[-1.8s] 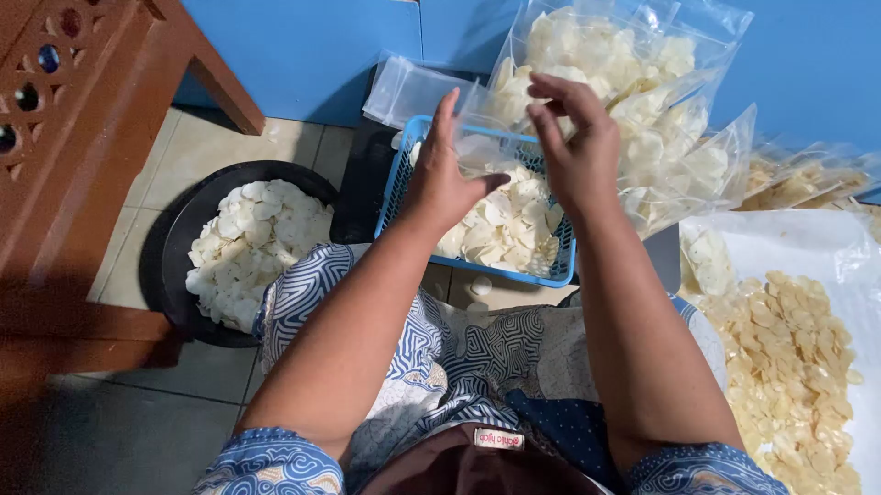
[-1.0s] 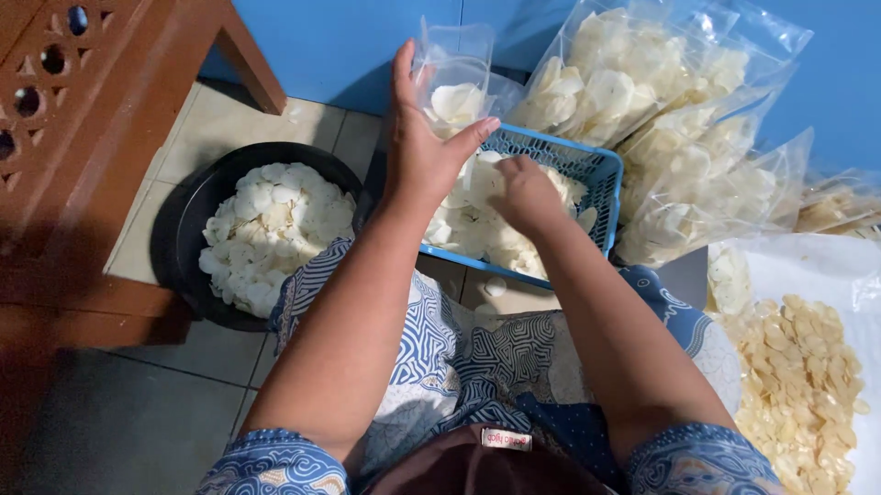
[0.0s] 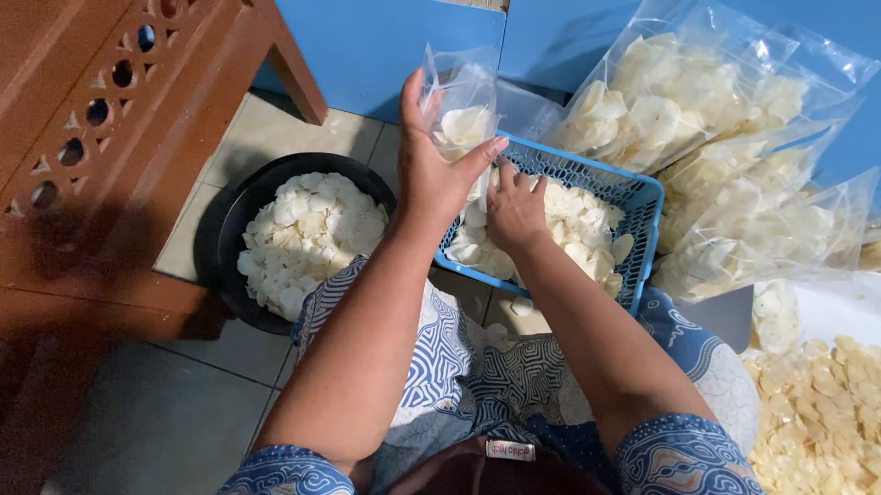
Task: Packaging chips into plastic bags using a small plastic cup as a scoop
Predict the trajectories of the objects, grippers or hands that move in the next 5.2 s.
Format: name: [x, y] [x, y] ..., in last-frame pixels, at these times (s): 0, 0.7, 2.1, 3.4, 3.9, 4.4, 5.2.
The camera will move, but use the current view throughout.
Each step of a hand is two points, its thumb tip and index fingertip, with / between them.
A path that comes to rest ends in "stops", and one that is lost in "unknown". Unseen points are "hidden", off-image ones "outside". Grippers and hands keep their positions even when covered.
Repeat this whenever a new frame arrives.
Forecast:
clear zip bag of white chips: [463, 121] [468, 123] [548, 180] [518, 167] [535, 171] [525, 147] [511, 144]
left hand: [499, 149]/[419, 75] [504, 146]/[425, 75] [574, 214]/[524, 121] [553, 190]/[483, 109] [556, 205]/[507, 112] [556, 183]/[491, 95] [540, 174]/[479, 87]
right hand: [496, 207]/[494, 175] [558, 198]/[559, 176] [645, 117]/[645, 123] [547, 184]/[558, 189] [592, 130]/[599, 104] [616, 109]/[585, 122] [584, 137]/[577, 138]

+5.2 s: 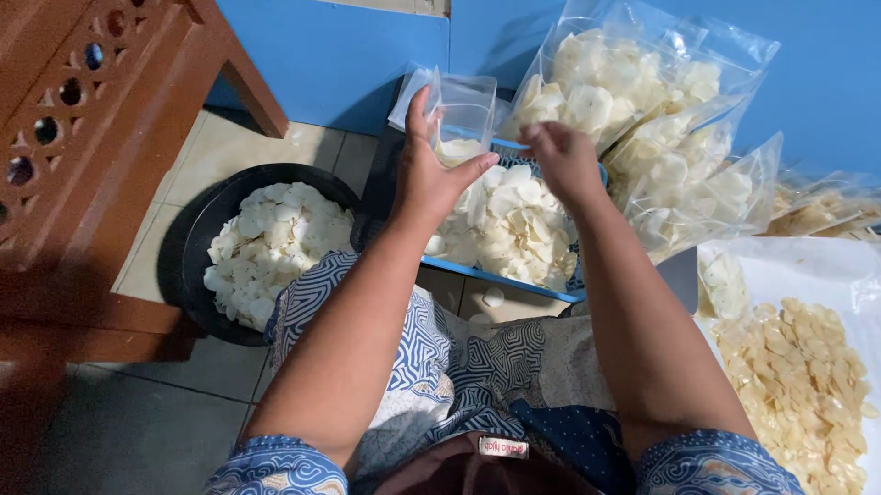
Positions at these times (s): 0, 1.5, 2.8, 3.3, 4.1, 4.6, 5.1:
clear zip bag of white chips: [461, 140] [467, 148] [488, 167] [443, 130] [441, 130] [483, 161] [496, 169]
round white chip: hidden hidden hidden hidden hidden [555, 109] [518, 152]
left hand: [491, 167]/[425, 90] [498, 168]/[429, 100] [510, 199]/[459, 112] [475, 160]/[403, 90] [473, 158]/[399, 92] [512, 191]/[454, 110] [520, 208]/[472, 119]
right hand: [531, 131]/[526, 133] [535, 146]/[525, 141] [535, 118]/[532, 105] [519, 175]/[515, 169] [513, 193]/[515, 188] [577, 92]/[584, 92] [514, 135]/[513, 134]

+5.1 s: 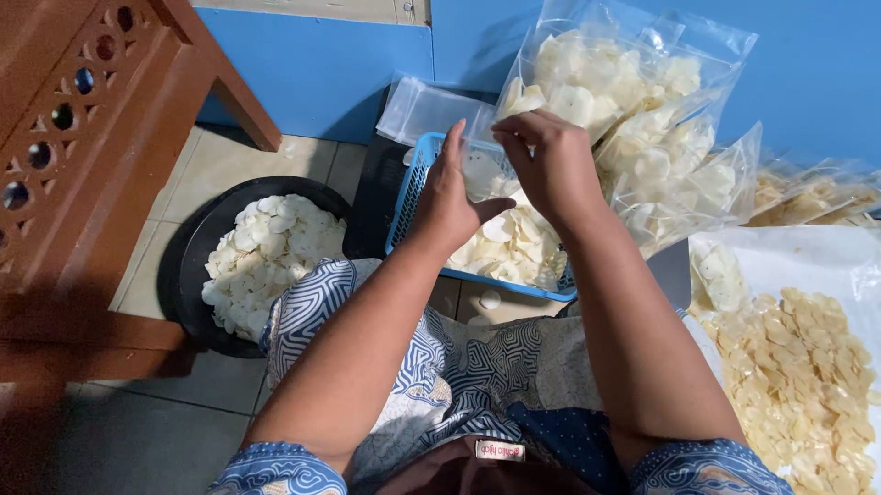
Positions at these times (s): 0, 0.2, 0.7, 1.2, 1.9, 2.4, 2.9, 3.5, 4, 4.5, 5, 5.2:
clear zip bag of white chips: [485, 172] [481, 173] [477, 174] [454, 151] [478, 170] [481, 181] [479, 178] [481, 179] [484, 181] [484, 180] [481, 176] [474, 168]
round white chip: [504, 154] [478, 166] hidden hidden hidden hidden hidden hidden hidden hidden hidden hidden
left hand: [510, 210]/[459, 123] [512, 208]/[462, 125] [506, 198]/[464, 118] [487, 172]/[418, 106] [504, 204]/[452, 119] [508, 216]/[468, 127] [505, 213]/[465, 125] [504, 214]/[470, 126] [505, 219]/[467, 126] [509, 217]/[470, 124] [504, 208]/[469, 123] [500, 194]/[449, 116]
right hand: [499, 138]/[498, 137] [483, 144]/[495, 156] [477, 161]/[492, 166] [500, 240]/[499, 211] [514, 143]/[507, 139] [474, 166]/[494, 178] [476, 172]/[492, 179] [464, 183]/[479, 176] [484, 173]/[504, 187] [493, 167]/[487, 180] [477, 173]/[492, 185] [494, 134]/[491, 129]

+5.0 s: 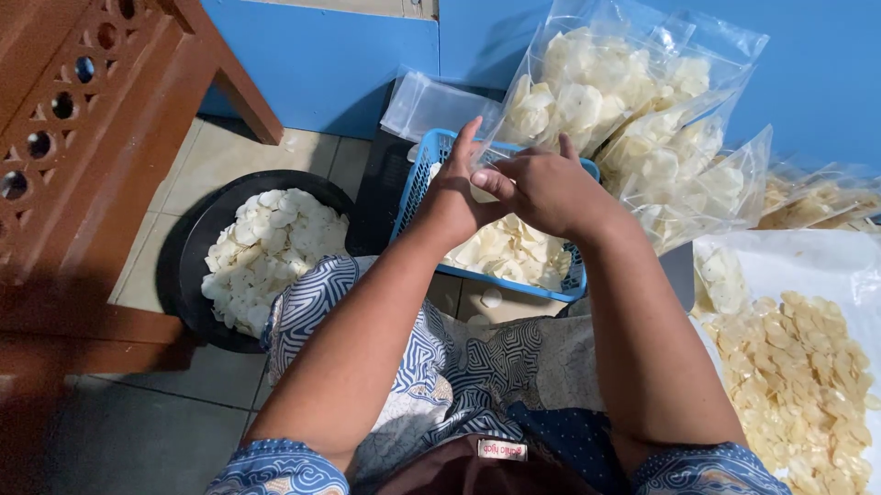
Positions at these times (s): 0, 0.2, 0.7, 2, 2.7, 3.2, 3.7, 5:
clear zip bag of white chips: [487, 173] [480, 165] [470, 162] [502, 181] [503, 183] [502, 186] [502, 176] [494, 171]
left hand: [510, 206]/[475, 119] [505, 191]/[455, 111] [488, 159]/[438, 109] [522, 219]/[492, 155] [524, 225]/[499, 155] [524, 224]/[501, 156] [523, 219]/[500, 146] [453, 137]/[472, 119]
right hand: [484, 170]/[498, 182] [502, 131]/[499, 126] [540, 221]/[548, 227] [525, 161]/[512, 164] [515, 180]/[527, 196] [502, 167]/[515, 174] [488, 199]/[511, 200] [538, 114]/[542, 118]

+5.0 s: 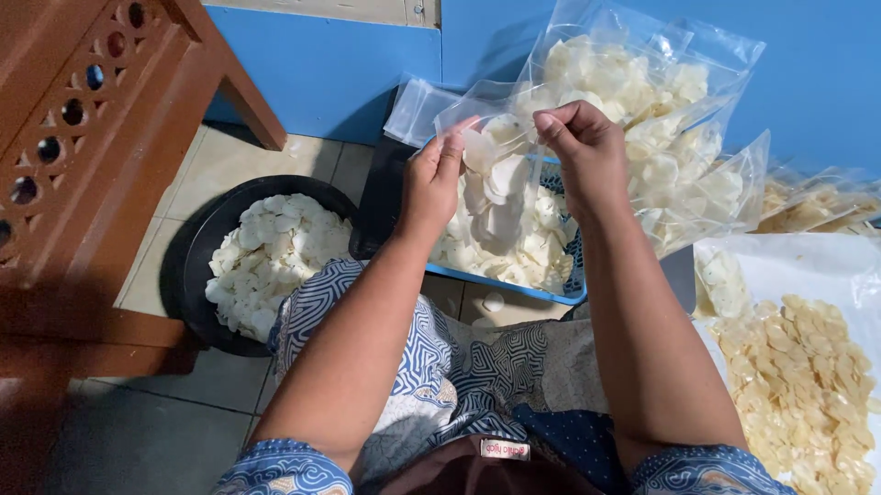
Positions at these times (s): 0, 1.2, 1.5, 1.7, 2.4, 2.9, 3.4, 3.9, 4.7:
clear zip bag of white chips: [496, 172] [493, 179] [491, 201] [488, 207] [484, 206] [489, 193] stops
left hand: [456, 139]/[474, 121] [467, 154]/[480, 145] [487, 165]/[508, 146] [494, 181]/[509, 157] [504, 202]/[498, 154] [482, 168]/[477, 149] [478, 157]/[474, 143] [470, 149]/[467, 144] [478, 161]/[475, 153]
right hand: [539, 116]/[543, 120] [542, 118]/[553, 82] [509, 191]/[516, 183] [503, 206]/[517, 197] [507, 182]/[510, 170] [515, 177]/[521, 144] [515, 150]/[524, 145] [521, 142]/[526, 144] [516, 155]/[522, 153]

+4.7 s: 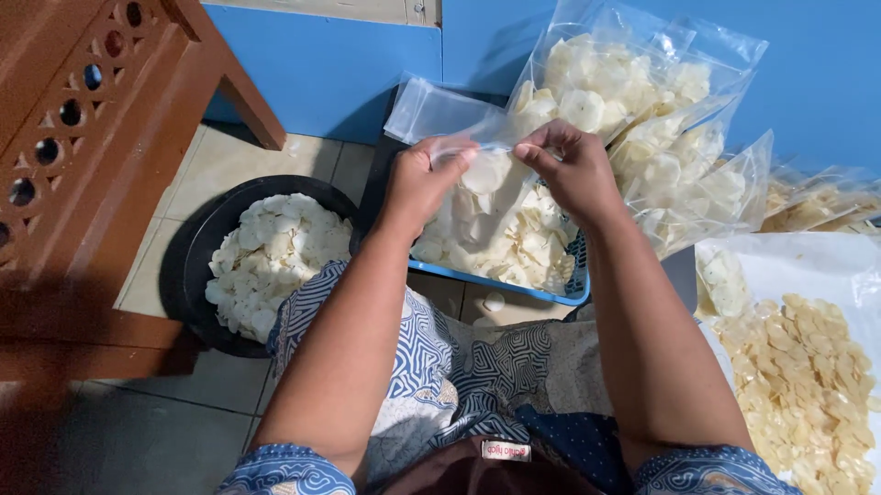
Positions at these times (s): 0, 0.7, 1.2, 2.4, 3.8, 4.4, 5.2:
clear zip bag of white chips: [486, 187] [487, 196] [484, 199] [497, 196] [524, 39] [502, 49] [511, 67]
stack of empty clear plastic bags: [440, 114] [440, 114] [440, 114] [440, 114] [440, 114] [445, 127] [432, 143]
left hand: [477, 159]/[474, 151] [487, 165]/[481, 155] [480, 169]/[473, 162] [486, 174]/[485, 159] [491, 282]/[487, 270] [399, 150]/[388, 160] [390, 181]/[385, 180]
right hand: [516, 152]/[522, 150] [504, 161]/[512, 154] [516, 169]/[521, 162] [540, 174]/[546, 165] [595, 18]/[600, 26] [550, 21]/[557, 27] [548, 25]/[546, 29]

